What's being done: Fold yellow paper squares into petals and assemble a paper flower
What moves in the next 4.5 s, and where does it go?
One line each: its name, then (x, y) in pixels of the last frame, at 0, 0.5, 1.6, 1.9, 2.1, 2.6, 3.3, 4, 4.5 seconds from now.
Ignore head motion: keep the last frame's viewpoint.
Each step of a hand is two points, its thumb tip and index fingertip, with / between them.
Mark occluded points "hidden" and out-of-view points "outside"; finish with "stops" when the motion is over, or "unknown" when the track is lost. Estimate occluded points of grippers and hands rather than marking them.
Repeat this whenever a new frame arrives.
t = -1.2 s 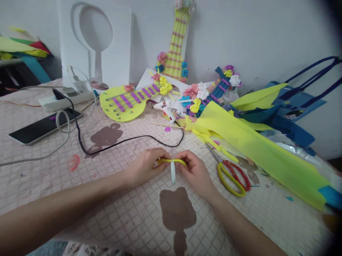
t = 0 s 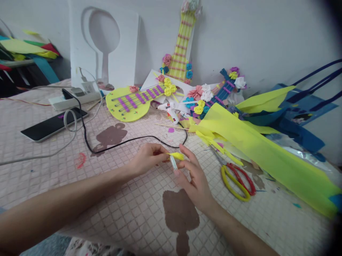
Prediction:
folded yellow paper petal bundle: (173, 155) (172, 155) (178, 160) (178, 162) (177, 162) (178, 163) (178, 161) (180, 160) (176, 157)
small white spool: (174, 163) (175, 163) (176, 171) (179, 174) (177, 174) (178, 176) (176, 175) (174, 170) (179, 164)
left hand: (170, 157)/(170, 159) (170, 158)/(170, 161) (174, 160)/(172, 164) (177, 164)/(174, 166) (177, 165)/(172, 167) (178, 166)/(177, 165) (172, 164)/(176, 164) (175, 166)/(174, 167) (172, 161)/(173, 162)
right hand: (176, 172)/(175, 173) (179, 167)/(175, 172) (180, 163)/(181, 154) (181, 162)/(181, 165) (180, 164)/(179, 167) (182, 162)/(181, 160) (181, 162)/(181, 158) (187, 159)/(187, 158) (179, 170)/(179, 176)

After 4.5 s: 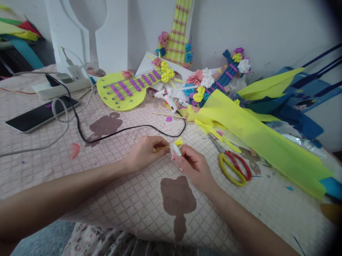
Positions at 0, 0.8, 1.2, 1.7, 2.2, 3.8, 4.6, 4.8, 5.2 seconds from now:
folded yellow paper petal bundle: (173, 145) (172, 146) (171, 149) (171, 147) (166, 139) (161, 123) (160, 126) (160, 127) (161, 128)
small white spool: (176, 151) (175, 157) (173, 159) (173, 158) (171, 154) (160, 135) (156, 140) (157, 142) (157, 144)
scissors with red and yellow handles: (230, 161) (230, 161) (230, 161) (230, 161) (230, 161) (233, 162) (199, 152) stops
left hand: (169, 149)/(170, 151) (171, 151)/(172, 152) (171, 149)/(168, 154) (171, 146)/(167, 151) (168, 142)/(165, 144) (158, 126)/(160, 126) (159, 128)/(160, 129) (158, 130)/(160, 130) (159, 131)/(160, 132)
right hand: (176, 157)/(176, 163) (173, 163)/(186, 170) (171, 165)/(185, 171) (171, 165)/(183, 171) (169, 162)/(178, 167) (226, 165)/(231, 155) (196, 156)/(197, 143) stops

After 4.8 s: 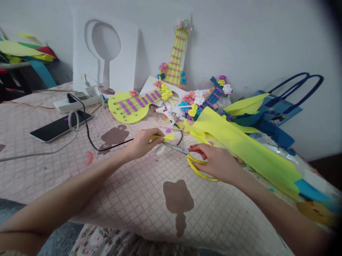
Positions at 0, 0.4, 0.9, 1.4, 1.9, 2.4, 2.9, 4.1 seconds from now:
scissors with red and yellow handles: (194, 156) (195, 156) (205, 159) stops
left hand: (162, 140)/(163, 140) (163, 140)/(163, 142) (164, 141)/(163, 143) (165, 140)/(164, 141) (167, 143)/(165, 144) (166, 144)/(164, 145) (161, 136)/(159, 139) (169, 149)/(164, 148)
right hand: (192, 161)/(193, 151) (194, 161)/(194, 151) (203, 161)/(206, 156) (172, 156)/(173, 144) (162, 154)/(163, 149) (163, 153)/(166, 151) (163, 154)/(166, 147) (164, 156)/(168, 141)

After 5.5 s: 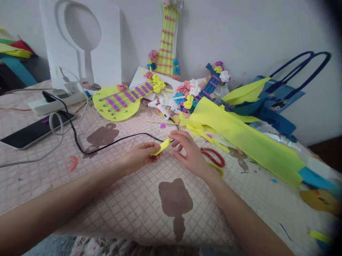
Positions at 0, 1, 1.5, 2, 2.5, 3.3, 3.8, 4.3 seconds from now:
folded yellow paper petal bundle: (162, 147) (162, 152) (165, 155) (163, 157) (162, 158) (164, 155) (162, 149) (161, 149)
left hand: (164, 149)/(161, 151) (165, 156)/(167, 151) (166, 154)/(162, 157) (168, 154)/(163, 159) (166, 154)/(165, 160) (168, 153)/(160, 161) (164, 148)/(160, 154) (164, 147)/(159, 152)
right hand: (173, 152)/(168, 138) (172, 152)/(169, 153) (167, 155)/(166, 149) (168, 151)/(170, 154) (172, 148)/(169, 149) (172, 148)/(173, 152) (204, 161)/(208, 155) (209, 160)/(210, 156)

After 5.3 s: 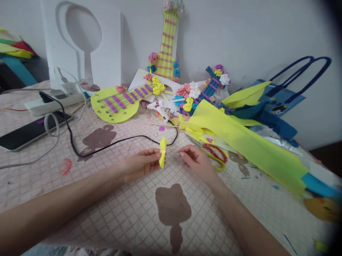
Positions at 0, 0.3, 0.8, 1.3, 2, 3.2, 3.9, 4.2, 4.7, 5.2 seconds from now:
folded yellow paper petal bundle: (162, 154) (166, 156) (168, 162) (168, 162) (168, 162) (164, 163) (163, 163) (163, 161) (165, 162) (168, 159)
left hand: (163, 156)/(163, 155) (166, 159)/(167, 158) (169, 166)/(170, 165) (168, 166)/(169, 165) (168, 166)/(168, 165) (166, 160)/(167, 161) (167, 159)/(168, 162) (165, 158)/(165, 158) (167, 160)/(166, 164) (166, 158)/(164, 154)
right hand: (182, 153)/(181, 154) (172, 159)/(173, 147) (174, 154)/(175, 152) (175, 157)/(175, 150) (180, 157)/(176, 153) (167, 172)/(167, 156) (165, 174)/(167, 156) (167, 170)/(166, 153) (170, 165)/(167, 156) (173, 162)/(173, 167)

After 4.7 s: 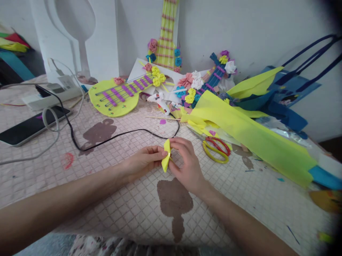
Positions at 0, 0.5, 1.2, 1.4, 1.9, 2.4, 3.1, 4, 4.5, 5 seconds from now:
left hand: (168, 154)/(168, 157) (167, 151)/(165, 147) (162, 151)/(165, 149) (163, 152)/(165, 151) (162, 153)/(164, 153) (164, 154)/(165, 155) (167, 159)/(168, 155) (165, 167)/(169, 156) (164, 165)/(169, 156) (167, 165)/(164, 165)
right hand: (171, 158)/(168, 149) (175, 155)/(174, 160) (170, 158)/(166, 157) (170, 158)/(168, 158) (170, 158)/(168, 158) (169, 158)/(167, 159) (173, 159)/(173, 162) stops

